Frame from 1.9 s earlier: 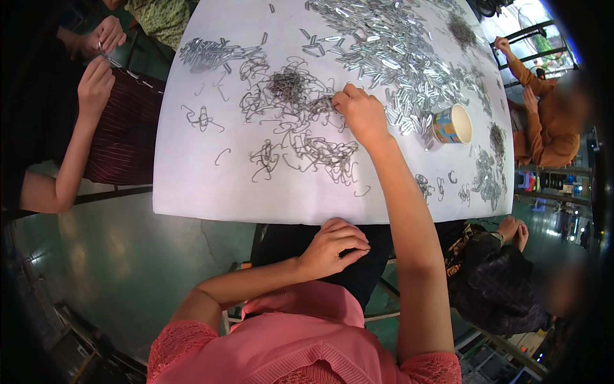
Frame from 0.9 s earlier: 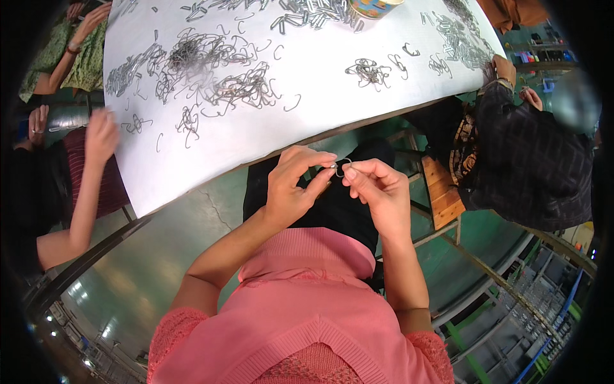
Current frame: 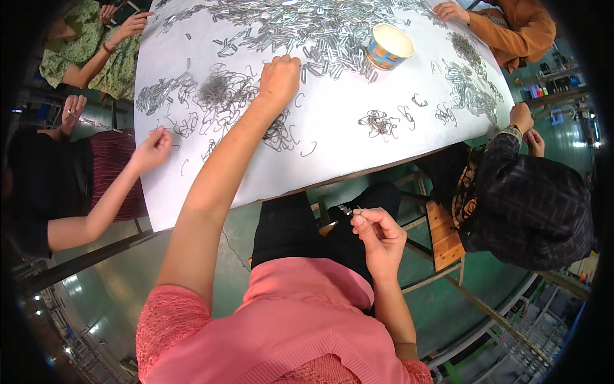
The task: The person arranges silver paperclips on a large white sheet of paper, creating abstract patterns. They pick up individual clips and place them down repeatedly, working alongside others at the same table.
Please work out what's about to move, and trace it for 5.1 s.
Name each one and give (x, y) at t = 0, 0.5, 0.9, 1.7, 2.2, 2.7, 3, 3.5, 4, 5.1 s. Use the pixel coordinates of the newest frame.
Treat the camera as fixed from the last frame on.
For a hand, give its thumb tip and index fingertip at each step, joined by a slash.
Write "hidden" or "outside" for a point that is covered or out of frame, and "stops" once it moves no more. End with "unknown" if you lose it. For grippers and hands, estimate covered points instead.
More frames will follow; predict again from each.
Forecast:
chain of silver clips and wire hooks: (345, 209) (344, 214) (340, 215) (321, 200) (321, 197) (322, 198) (319, 196) (320, 197) (320, 192) (344, 206)
curved wire hook: (358, 210) (353, 215) (347, 216) hidden hidden hidden hidden hidden hidden hidden
oval silver clip: hidden hidden (343, 174) (336, 198) hidden hidden hidden hidden hidden hidden
curved wire hook: hidden hidden hidden hidden hidden hidden hidden hidden (296, 97) (360, 205)
left hand: (296, 71)/(295, 68) (282, 61)/(281, 57) (339, 180)/(339, 178) (331, 204)/(332, 199) (333, 201)/(330, 196) (333, 201)/(331, 196) (331, 198)/(330, 194) (332, 200)/(327, 195) (332, 194)/(329, 190) (319, 146)/(319, 132)
right hand: (356, 217)/(354, 214) (353, 223)/(352, 219) (347, 222)/(348, 219) (364, 188)/(364, 180) (272, 86)/(272, 86) (269, 89)/(270, 83) (274, 85)/(273, 81) (267, 89)/(273, 81) (299, 100)/(303, 100) (360, 211)/(370, 210)

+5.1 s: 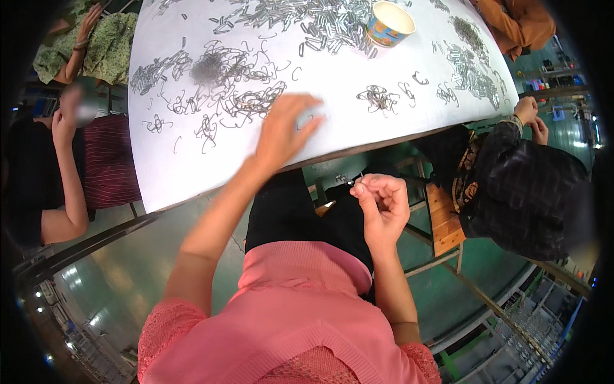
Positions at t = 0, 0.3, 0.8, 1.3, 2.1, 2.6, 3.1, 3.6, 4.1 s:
chain of silver clips and wire hooks: (342, 180) (343, 182) (333, 183) (325, 185) (313, 176) (314, 174) (319, 176) (347, 182) (350, 177)
curved wire hook: (359, 180) (354, 184) (338, 187) hidden hidden hidden hidden hidden hidden
oval silver clip: hidden hidden (323, 90) (331, 163) (328, 171) (329, 171) (334, 173) hidden hidden
curved wire hook: hidden hidden hidden hidden (271, 75) (284, 73) (344, 172) (360, 178) (365, 179)
left hand: (316, 120)/(316, 106) (298, 54)/(297, 47) (319, 99)/(314, 95) (327, 175)/(326, 167) (325, 179)/(323, 173) (326, 178)/(324, 171) (329, 178)/(329, 171) (336, 171)/(339, 161) (314, 53)/(315, 47)
right hand: (359, 186)/(370, 185) (355, 190)/(363, 188) (336, 191)/(345, 190) (328, 186)/(337, 187) (270, 76)/(279, 74) (285, 75)/(290, 71) (346, 174)/(358, 162) (359, 185)/(372, 185) (364, 187)/(375, 189)

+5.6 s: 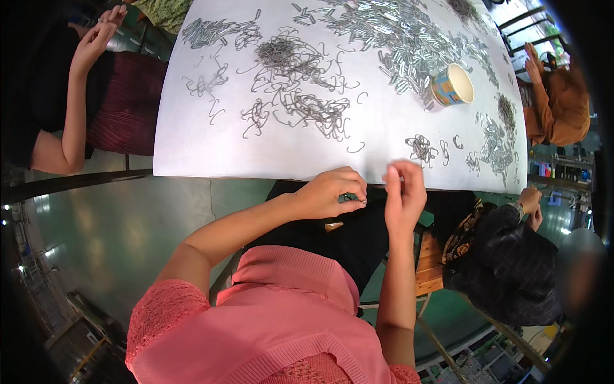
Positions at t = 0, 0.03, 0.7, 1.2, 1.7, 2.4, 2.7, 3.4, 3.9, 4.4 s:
curved wire hook: hidden hidden hidden hidden (329, 86) (440, 142) (460, 154) (465, 174) (463, 166) (469, 160)
left hand: (359, 207)/(362, 201) (359, 206)/(361, 201) (360, 207)/(360, 202) (359, 206)/(358, 201) (358, 206)/(357, 201) (348, 204)/(352, 198) (346, 200)/(349, 195) (341, 195)/(346, 191) stops
right hand: (389, 168)/(389, 166) (381, 157)/(382, 155) (338, 85)/(342, 82) (325, 82)/(328, 76) (333, 88)/(339, 85) (440, 145)/(441, 144) (462, 159)/(462, 160) (464, 179)/(463, 180) (466, 169)/(466, 170) (471, 166)/(472, 163)

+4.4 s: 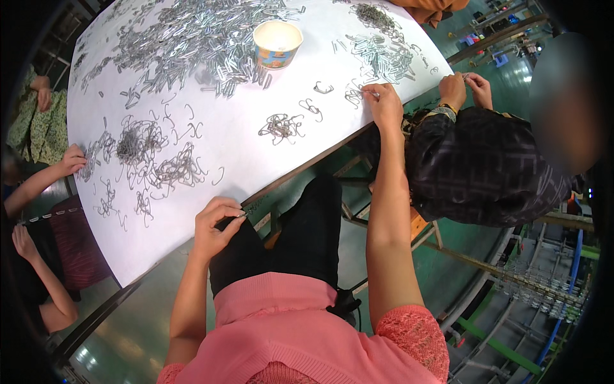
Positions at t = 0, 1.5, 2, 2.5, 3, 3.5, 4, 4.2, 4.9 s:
curved wire hook: hidden hidden hidden hidden hidden hidden hidden (176, 143) (242, 182)
left hand: (241, 219)/(240, 214) (246, 219)/(243, 215) (248, 219)/(246, 214) (257, 216)/(253, 211) (260, 217)/(254, 213) (260, 218)/(253, 215) (259, 218)/(255, 214) (259, 219)/(257, 203) (258, 215)/(255, 209)
right hand: (366, 94)/(366, 91) (354, 101)/(349, 90) (330, 97)/(335, 82) (167, 141)/(159, 131) (182, 111)/(180, 108) (181, 123)/(167, 123) (178, 142)/(181, 137) (175, 142)/(180, 137) (242, 187)/(248, 173)

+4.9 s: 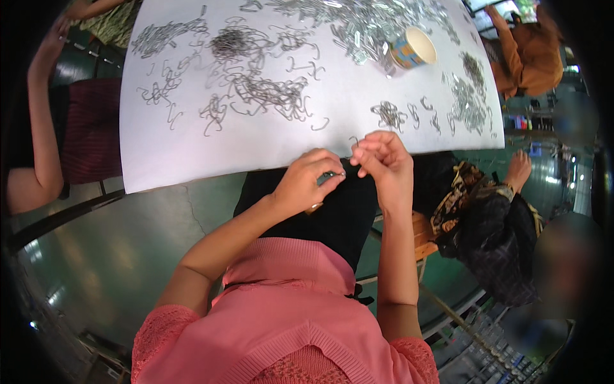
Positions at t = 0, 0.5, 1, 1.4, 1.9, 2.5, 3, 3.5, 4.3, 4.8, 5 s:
chain of silver clips and wire hooks: (332, 174) (344, 182) (356, 180) (361, 182) (360, 190) (352, 188) (353, 189) (352, 193) (331, 178) stops
curved wire hook: (354, 143) (361, 178) (377, 186) (375, 188) (369, 193) (362, 191) (359, 191) hidden hidden hidden hidden
oval silver clip: hidden hidden hidden hidden hidden hidden (365, 126) (366, 174) hidden hidden hidden
left hand: (338, 180)/(340, 173) (343, 184)/(346, 177) (338, 99)/(339, 90) (359, 57)/(353, 48) (356, 60)/(350, 52) (342, 64)/(340, 58) (365, 131)/(361, 127) (357, 180)/(359, 177) (343, 185)/(345, 180) stops
right hand: (355, 147)/(363, 139) (362, 180)/(372, 178) (372, 194)/(383, 200) (371, 197)/(380, 203) (368, 199)/(375, 203) (360, 197)/(367, 201) (357, 195)/(366, 200) (352, 191)/(360, 196) (286, 76)/(272, 68) (285, 63)/(277, 57) (276, 56)/(274, 51)

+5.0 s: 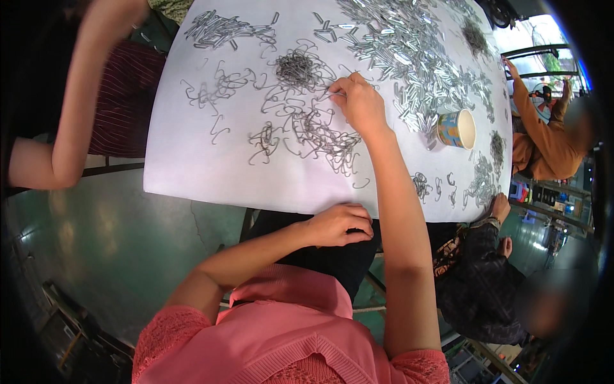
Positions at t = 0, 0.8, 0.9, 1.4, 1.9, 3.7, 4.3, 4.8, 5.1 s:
curved wire hook: hidden hidden (333, 104) (349, 107) (451, 193) hidden hidden hidden hidden
tangled clump of wire hooks: (295, 68) (295, 68) (295, 68) (295, 68) (295, 68) (295, 68) (297, 68) (319, 79) (326, 84)
right hand: (335, 97)/(335, 91) (336, 102)/(336, 97) (338, 105)/(340, 99) (351, 112)/(354, 111) (451, 192)/(453, 194) (382, 118)/(368, 102) (314, 81)/(319, 58) (345, 73)/(341, 68) (329, 88)/(334, 71)

